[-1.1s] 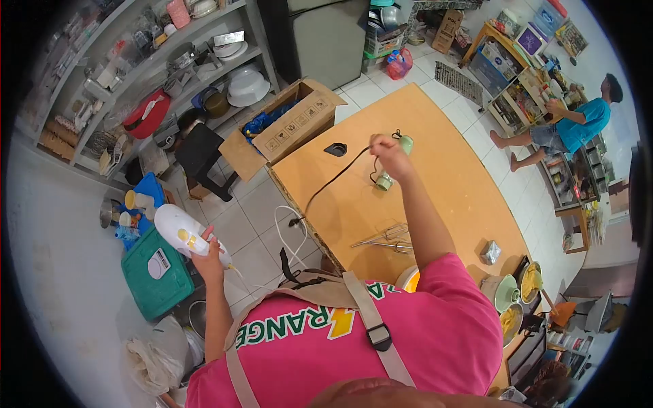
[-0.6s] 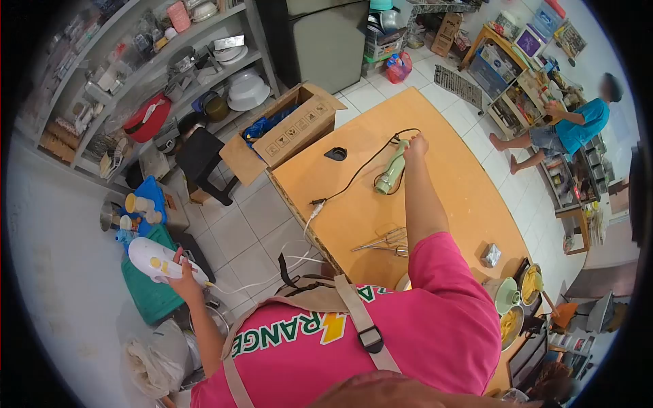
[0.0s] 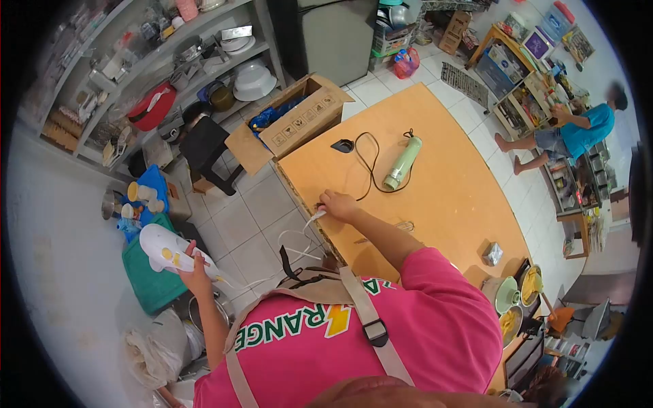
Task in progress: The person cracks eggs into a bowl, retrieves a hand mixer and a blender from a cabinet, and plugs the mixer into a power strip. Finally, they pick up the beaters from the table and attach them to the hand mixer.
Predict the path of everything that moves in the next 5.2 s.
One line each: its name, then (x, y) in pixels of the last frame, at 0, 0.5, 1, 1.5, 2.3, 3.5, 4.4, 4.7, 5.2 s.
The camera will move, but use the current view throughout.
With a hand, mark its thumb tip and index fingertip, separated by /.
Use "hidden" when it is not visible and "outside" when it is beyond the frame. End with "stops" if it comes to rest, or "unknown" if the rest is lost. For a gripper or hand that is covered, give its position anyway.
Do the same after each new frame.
white electric hand mixer: (173, 252) (179, 247) (178, 246) (184, 251) (157, 284) (366, 388) (356, 403) (352, 402) (348, 400)
green immersion blender with black cord: (403, 163) (403, 163) (390, 157) (357, 166) stops
left hand: (196, 250)/(190, 241) (200, 246)/(192, 240) (200, 248)/(194, 240) (206, 266)/(201, 257) (196, 319)/(191, 307) (377, 405)/(376, 399) outside outside outside/(370, 407)
right hand: (320, 207)/(324, 198) (367, 157)/(376, 142) (364, 173)/(378, 157) (293, 212)/(293, 182) (384, 370)/(389, 356) outside outside stops

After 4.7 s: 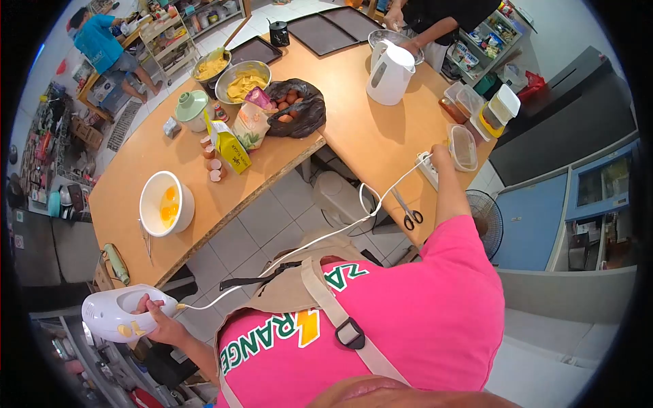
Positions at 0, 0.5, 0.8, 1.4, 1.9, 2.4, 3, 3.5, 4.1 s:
white electric hand mixer: (124, 314) (125, 316) (123, 308) (157, 233) (188, 204) (192, 192) (181, 193) stops
pair of metal beaters: (146, 241) (146, 241) (146, 241) (146, 241) (146, 241) (142, 232) (125, 236) (132, 241) (119, 251)
left hand: (147, 299)/(145, 299) (147, 301)/(144, 298) (155, 296)/(150, 293) (204, 242)/(193, 225) (186, 268)/(193, 247) (145, 246)/(139, 243) (135, 242)/(140, 245) (145, 253)/(141, 249) (128, 258)/(128, 259)
right hand: (434, 154)/(432, 152) (430, 152)/(430, 150) (429, 140)/(434, 116) (176, 257)/(172, 213) (216, 211)/(219, 183) (221, 194)/(218, 171) (219, 197)/(223, 169) (124, 256)/(122, 229) (149, 242)/(143, 217)

